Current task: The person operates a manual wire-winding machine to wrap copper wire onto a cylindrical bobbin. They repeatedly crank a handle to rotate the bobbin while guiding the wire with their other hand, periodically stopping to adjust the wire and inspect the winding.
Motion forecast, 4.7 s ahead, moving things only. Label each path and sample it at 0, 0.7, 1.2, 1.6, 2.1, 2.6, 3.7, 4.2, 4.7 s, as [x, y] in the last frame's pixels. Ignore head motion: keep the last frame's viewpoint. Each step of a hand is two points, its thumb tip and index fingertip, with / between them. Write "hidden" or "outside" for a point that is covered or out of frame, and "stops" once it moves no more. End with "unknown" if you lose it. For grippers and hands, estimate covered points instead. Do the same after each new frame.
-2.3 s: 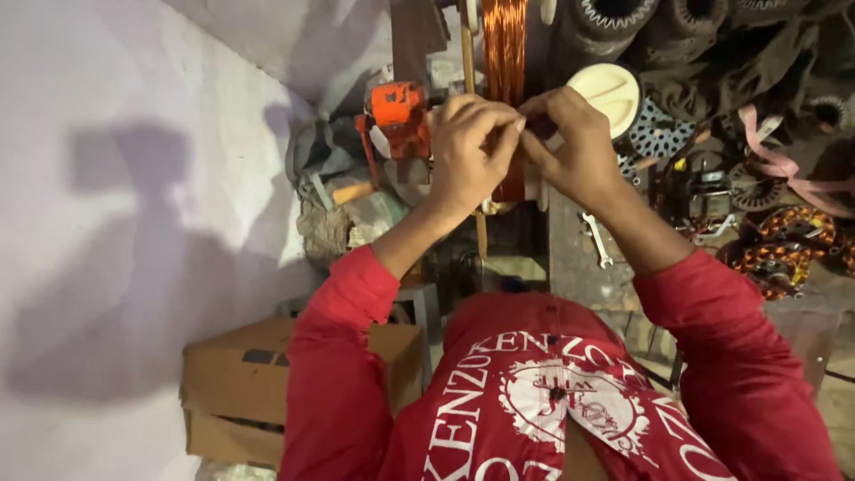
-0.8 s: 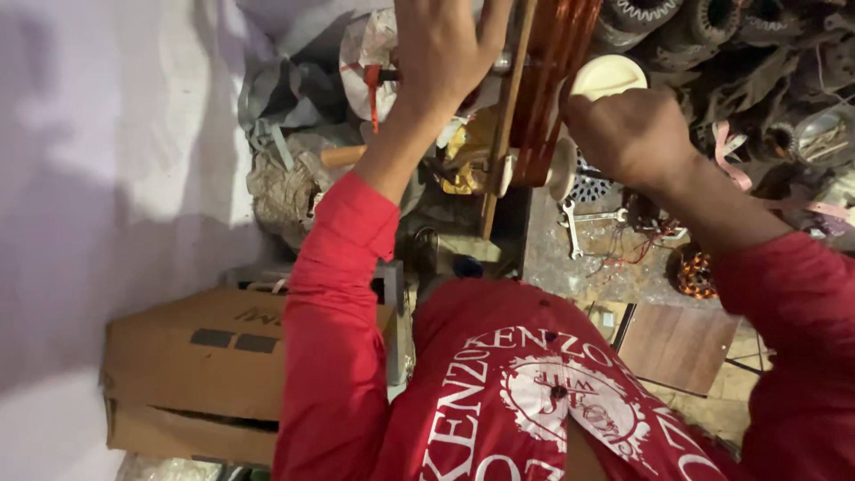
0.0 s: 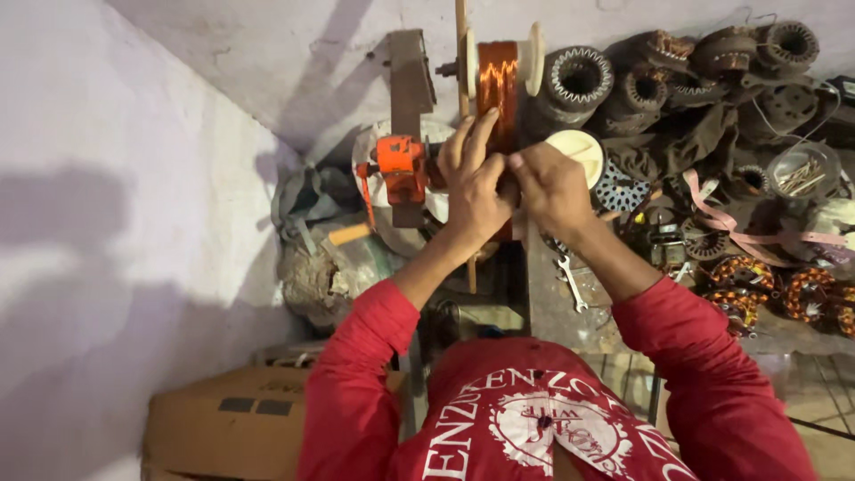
orange crank handle with wooden grip: [365, 222] [365, 222] [381, 168] [374, 169] [378, 189] [365, 126] [372, 156] [382, 147] [375, 185]
winding bobbin frame with copper wire coil: [498, 127] [489, 142] [520, 147] [506, 144] [510, 146] [508, 158] [524, 136] [515, 134] [509, 143]
left hand: [506, 171]/[499, 169] [497, 180]/[471, 138] [391, 215]/[389, 171] [367, 225]/[382, 177] [365, 221]/[389, 179] [350, 116]/[371, 95] [359, 136]/[368, 80] [390, 145]/[385, 128] [360, 213]/[358, 163]
right hand: [520, 160]/[520, 168] [728, 350]/[651, 331] [559, 294]/[537, 291] [528, 316]/[515, 328] [533, 337]/[517, 351] stops

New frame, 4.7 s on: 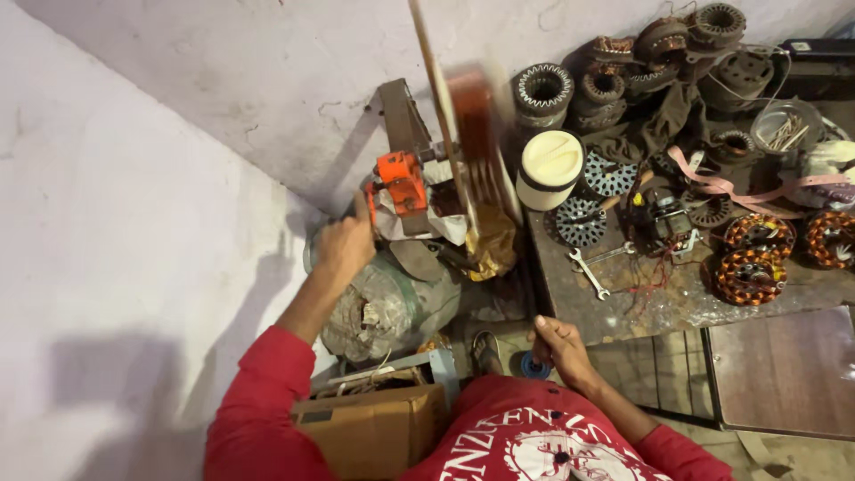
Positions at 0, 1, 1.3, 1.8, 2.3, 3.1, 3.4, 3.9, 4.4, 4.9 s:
orange crank handle with wooden grip: [370, 207] [376, 205] [367, 200] [361, 162] [381, 208] [369, 177] [380, 206] [356, 177] [376, 173] [369, 208]
winding bobbin frame with copper wire coil: [478, 144] [477, 147] [477, 132] [473, 135] [484, 147] [475, 125] [481, 145] [486, 141] [486, 125] [478, 150]
left hand: [361, 235]/[351, 191] [390, 230]/[378, 225] [354, 213]/[347, 162] [360, 141]/[354, 117] [388, 242]/[379, 222] [370, 158]/[365, 151] [389, 224]/[375, 214] [341, 161]/[332, 115] [376, 167]/[367, 148] [367, 232]/[359, 195]

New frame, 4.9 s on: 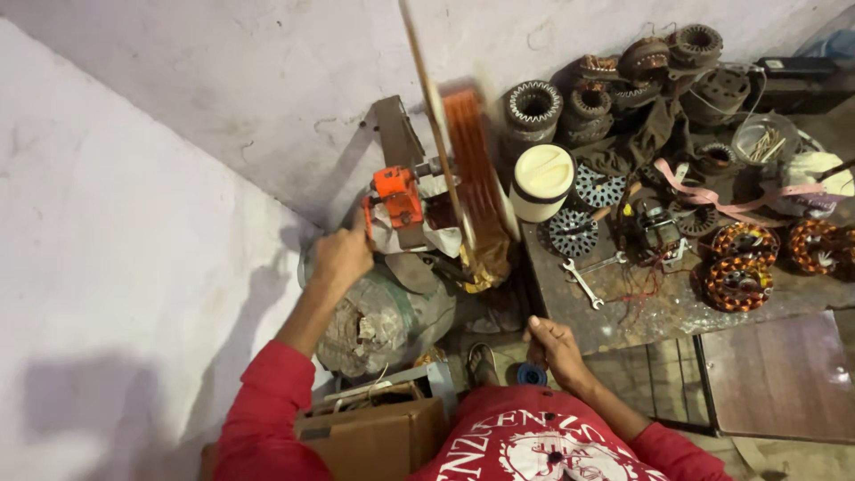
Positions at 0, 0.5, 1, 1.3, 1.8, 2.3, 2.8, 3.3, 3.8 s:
orange crank handle with wooden grip: [367, 220] [353, 164] [379, 216] [366, 212] [356, 169] [380, 216] [356, 194] [369, 187] [374, 223]
winding bobbin frame with copper wire coil: [474, 163] [481, 163] [487, 153] [478, 166] [478, 141] [478, 158] [483, 156] [480, 143] [477, 161]
left hand: [364, 244]/[357, 207] [346, 143]/[345, 124] [391, 232]/[378, 230] [358, 234]/[357, 211] [348, 142]/[346, 132] [394, 239]/[376, 236] [340, 177]/[337, 136] [368, 166]/[365, 155] [378, 253]/[368, 222]

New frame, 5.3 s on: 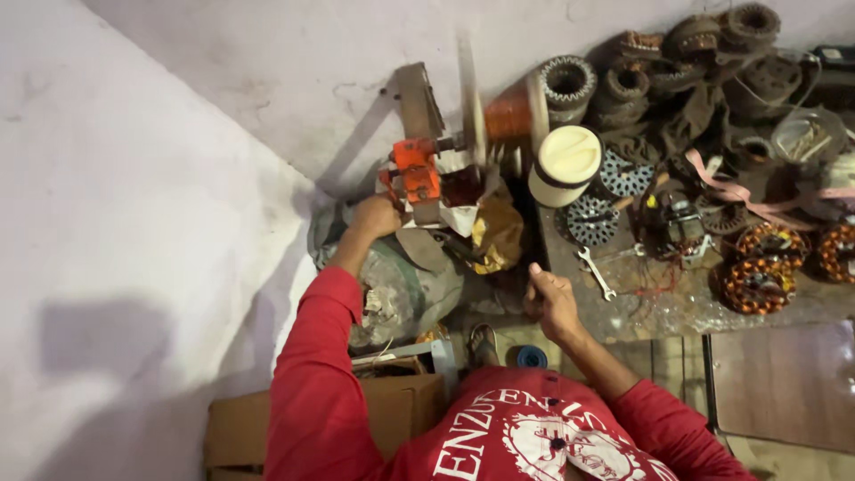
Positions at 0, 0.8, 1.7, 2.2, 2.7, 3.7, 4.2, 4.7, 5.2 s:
orange crank handle with wooden grip: [391, 191] [380, 226] stops
winding bobbin frame with copper wire coil: [508, 123] [511, 143] [494, 128] [485, 120] [482, 127] [485, 121] [486, 121] [488, 117] [474, 135]
left hand: [407, 215]/[400, 206] [506, 204]/[469, 161] unknown
right hand: [536, 268]/[536, 298] [537, 271]/[530, 289] [676, 315]/[640, 309] [562, 202]/[556, 196] [538, 173]/[536, 166] [511, 151]/[508, 154] [516, 159]/[514, 147] [513, 147]/[514, 149] [513, 158]/[513, 153]

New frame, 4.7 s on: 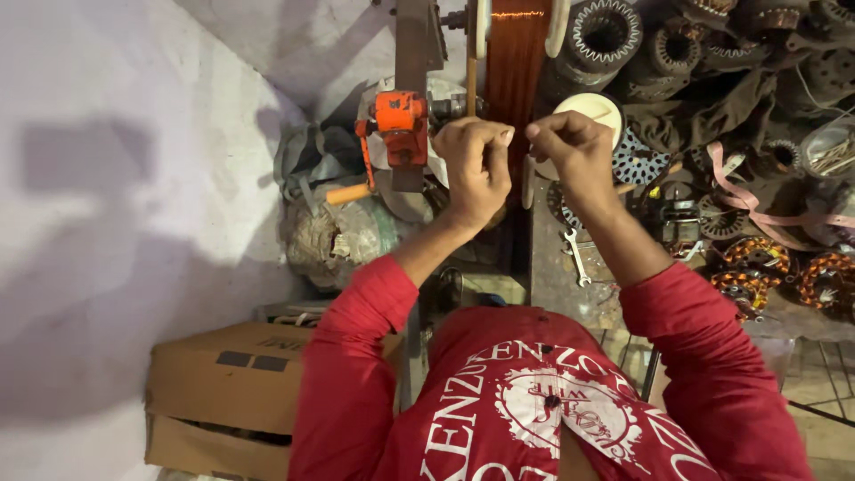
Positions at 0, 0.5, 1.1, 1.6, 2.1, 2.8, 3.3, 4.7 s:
winding bobbin frame with copper wire coil: [513, 94] [491, 115] [500, 113] [498, 115] [503, 106] [557, 50] [537, 84] [537, 71]
left hand: [507, 138]/[507, 137] [437, 68]/[423, 46] [442, 67]/[434, 36] [438, 68]/[434, 38] [477, 110]/[476, 85] [562, 118]/[570, 105] [547, 137]/[542, 129] [556, 109]/[539, 94]
right hand: [533, 129]/[534, 132] [530, 145]/[532, 137] [531, 153]/[536, 146] [535, 145]/[534, 146] [532, 140]/[537, 145] [582, 153]/[580, 112] [548, 161]/[553, 139] [641, 159]/[644, 160]

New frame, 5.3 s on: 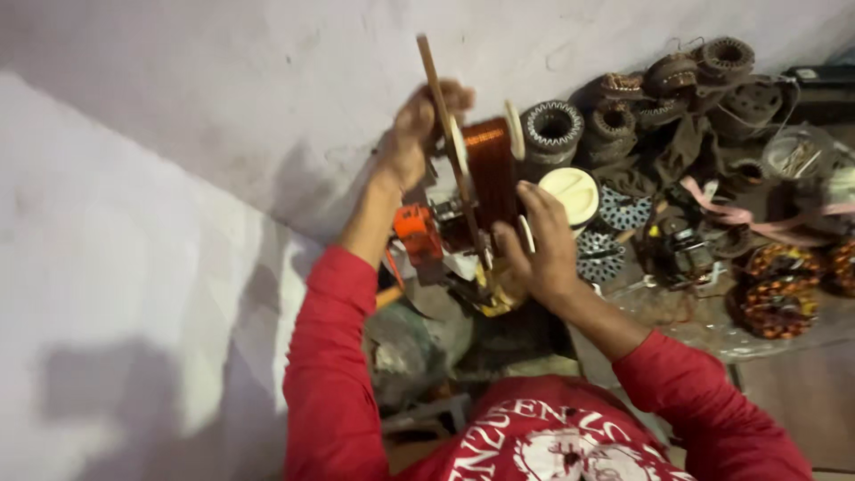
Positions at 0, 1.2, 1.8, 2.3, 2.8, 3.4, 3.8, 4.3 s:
winding bobbin frame with copper wire coil: [493, 180] [530, 191] [522, 192] [528, 203] [529, 193] [530, 202] [532, 199] [518, 182]
left hand: [416, 107]/[453, 95] [513, 229]/[539, 171] [502, 246]/[518, 191] [511, 291]/[552, 214] [524, 236]/[548, 170] [532, 231]/[549, 180] [538, 214]/[549, 183] [513, 266]/[491, 190]
right hand: [501, 227]/[526, 187] [467, 262]/[539, 208] [561, 302]/[573, 276] [503, 284]/[546, 247] [498, 278]/[553, 232] [489, 276]/[538, 229] [485, 282]/[530, 232] [535, 305]/[555, 262]

